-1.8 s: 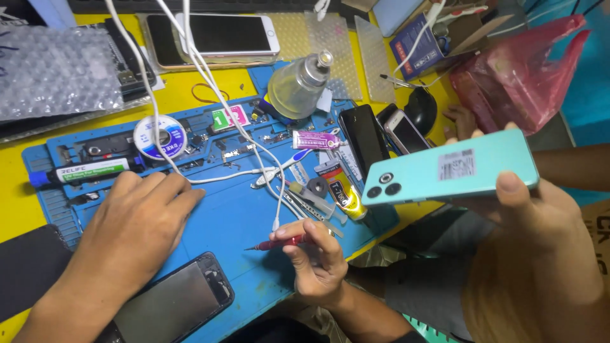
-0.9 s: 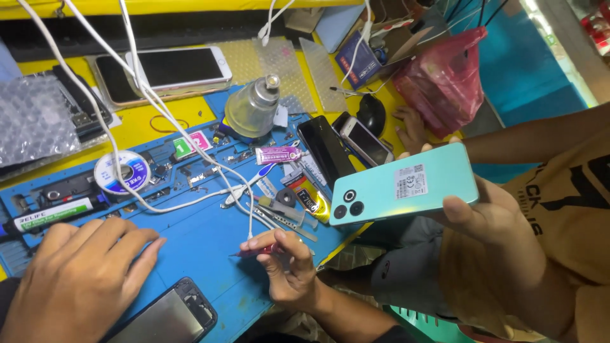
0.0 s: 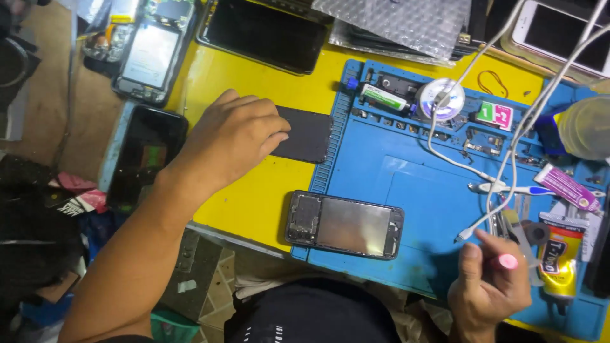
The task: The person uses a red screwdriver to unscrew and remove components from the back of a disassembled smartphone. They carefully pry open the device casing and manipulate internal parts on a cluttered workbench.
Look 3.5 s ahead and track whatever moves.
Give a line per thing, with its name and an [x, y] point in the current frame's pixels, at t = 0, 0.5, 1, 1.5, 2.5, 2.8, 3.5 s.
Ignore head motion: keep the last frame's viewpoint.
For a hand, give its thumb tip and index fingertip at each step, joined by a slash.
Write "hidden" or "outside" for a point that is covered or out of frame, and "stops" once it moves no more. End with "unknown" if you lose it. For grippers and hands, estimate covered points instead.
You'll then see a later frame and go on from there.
red precision screwdriver: [498, 257] [491, 257] [464, 266] [460, 271] [445, 272] [446, 274] [446, 259]
disassembled smartphone with exposed silver interior: [345, 225] [345, 225] [341, 244] [335, 232] stops
left hand: [282, 138]/[285, 129] [290, 139]/[285, 134] [402, 244]/[401, 237] [406, 244]/[403, 240] [400, 242]/[392, 245] stops
right hand: [474, 242]/[483, 234] [471, 252]/[494, 243] [445, 262]/[514, 268] [452, 268]/[514, 275] [474, 285]/[437, 260] [481, 288]/[437, 261] [450, 264]/[477, 255]

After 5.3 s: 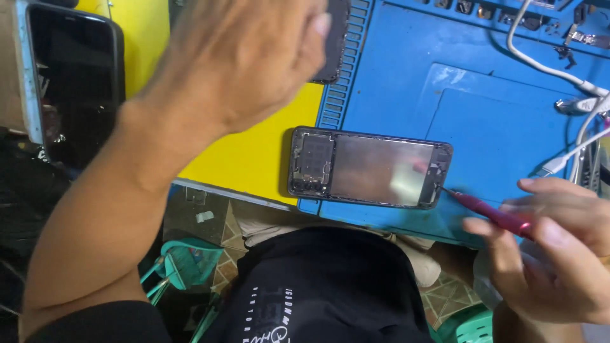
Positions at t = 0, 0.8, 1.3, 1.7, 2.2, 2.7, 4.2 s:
red precision screwdriver: [496, 215] [504, 220] [521, 235] [510, 251] [479, 269] [485, 247] [490, 240]
disassembled smartphone with exposed silver interior: [370, 170] [360, 170] [359, 168] [359, 167] [358, 163] [370, 166] [370, 177]
left hand: [315, 19]/[298, 27] [437, 173]/[416, 174] [435, 188]/[419, 186] [429, 207]/[418, 200] [423, 205]/[405, 209] [384, 69]/[357, 91] [422, 175]/[408, 166]
right hand: [479, 222]/[543, 217] [480, 212]/[517, 234] [499, 232]/[595, 263] [507, 252]/[538, 259] [475, 301]/[463, 240] [501, 269]/[500, 269] [472, 239]/[498, 253]

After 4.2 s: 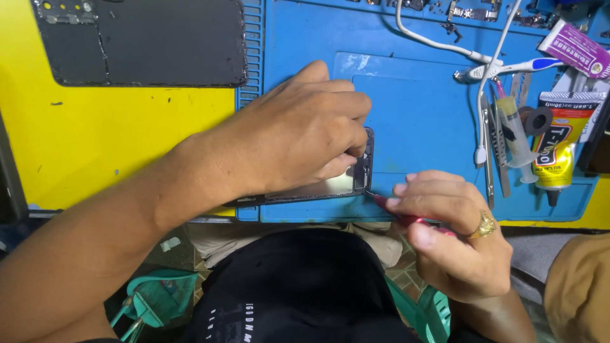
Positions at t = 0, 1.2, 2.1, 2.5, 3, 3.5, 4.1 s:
red precision screwdriver: [408, 217] [405, 147] [394, 139] [387, 148] [395, 143] [419, 131] [414, 130]
black smartphone with glossy dark screen: [10, 181] [10, 181] [10, 181] [10, 181] [10, 181] [10, 181] outside
left hand: [349, 165]/[334, 160] [351, 145]/[364, 138] [347, 127]/[338, 134] [308, 33]/[306, 38] [292, 20]/[286, 22] [50, 76]/outside outside
right hand: [397, 218]/[412, 228] [419, 149]/[435, 138] [382, 160]/[410, 138] [416, 162]/[416, 137] [396, 145]/[415, 135] [398, 133]/[404, 112] [400, 133]/[396, 109]

